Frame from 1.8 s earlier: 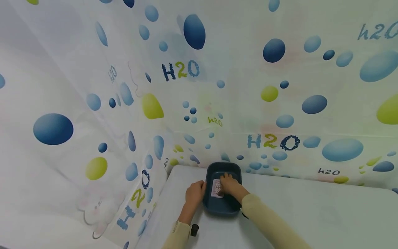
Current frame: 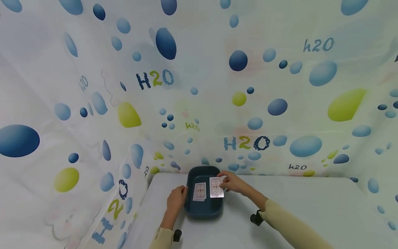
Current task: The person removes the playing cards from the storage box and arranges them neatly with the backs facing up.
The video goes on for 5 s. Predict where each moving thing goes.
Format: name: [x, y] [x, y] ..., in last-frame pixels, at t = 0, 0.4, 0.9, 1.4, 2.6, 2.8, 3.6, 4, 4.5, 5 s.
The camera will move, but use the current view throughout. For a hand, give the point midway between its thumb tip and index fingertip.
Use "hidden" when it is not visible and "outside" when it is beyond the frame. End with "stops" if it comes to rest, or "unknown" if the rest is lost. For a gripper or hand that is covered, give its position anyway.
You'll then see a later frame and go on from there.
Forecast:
red-backed playing card: [216, 187] [228, 190] [237, 196] stops
right hand: [214, 181] [225, 185] [233, 191] [233, 192] [225, 180] [217, 179] [196, 188] [198, 189] [199, 182] [199, 183]

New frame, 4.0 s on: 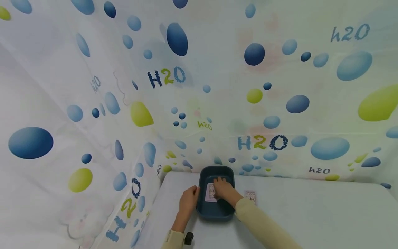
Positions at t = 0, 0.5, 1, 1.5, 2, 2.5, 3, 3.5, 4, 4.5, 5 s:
red-backed playing card: [212, 192] [214, 189] [214, 190] [227, 192] [246, 193] [267, 199] stops
right hand: [210, 189] [211, 182] [212, 184] [225, 184] [243, 185] [263, 191] [262, 194] [254, 181] [230, 177] [212, 183] [211, 188]

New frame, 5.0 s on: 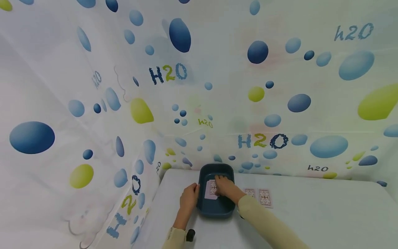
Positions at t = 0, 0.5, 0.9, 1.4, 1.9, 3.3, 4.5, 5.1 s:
red-backed playing card: [214, 188] [214, 187] [212, 187] [236, 190] [259, 194] [282, 199] stops
right hand: [211, 185] [212, 181] [211, 181] [233, 183] [255, 187] [278, 191] [244, 180] [215, 184]

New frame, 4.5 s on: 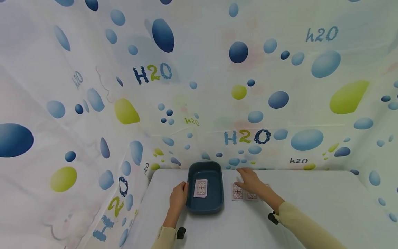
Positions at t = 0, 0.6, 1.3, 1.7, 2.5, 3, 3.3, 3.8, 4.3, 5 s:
red-backed playing card: [201, 187] [201, 187] [201, 188] [202, 188] [214, 188] [231, 188] [241, 190] [259, 191] [280, 192] [282, 191]
right hand: [231, 176] [203, 181] [200, 186] [201, 180] [211, 180] [228, 179] [238, 181] [256, 183] [277, 184] [277, 185]

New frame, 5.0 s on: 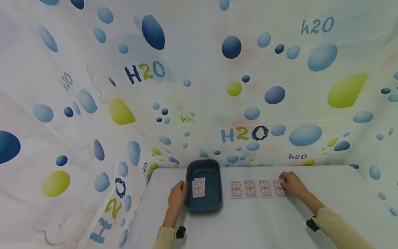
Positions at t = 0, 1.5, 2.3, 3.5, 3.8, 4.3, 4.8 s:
red-backed playing card: [198, 188] [198, 188] [198, 189] [197, 186] [197, 188] [210, 189] [230, 185]
right hand: [276, 182] [217, 177] [194, 185] [194, 180] [195, 182] [208, 181] [227, 178]

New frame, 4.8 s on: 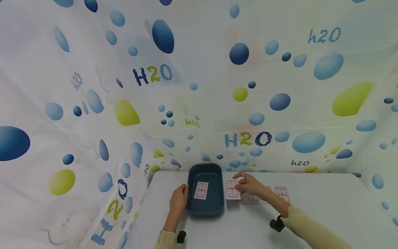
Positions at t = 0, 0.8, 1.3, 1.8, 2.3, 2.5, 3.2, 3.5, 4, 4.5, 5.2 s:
red-backed playing card: [233, 190] [261, 191] [284, 194] [300, 195] stops
right hand: [229, 182] [257, 184] [279, 186] [294, 187] [294, 188] [292, 185] [255, 178] [240, 179] [214, 177] [197, 185] [200, 183]

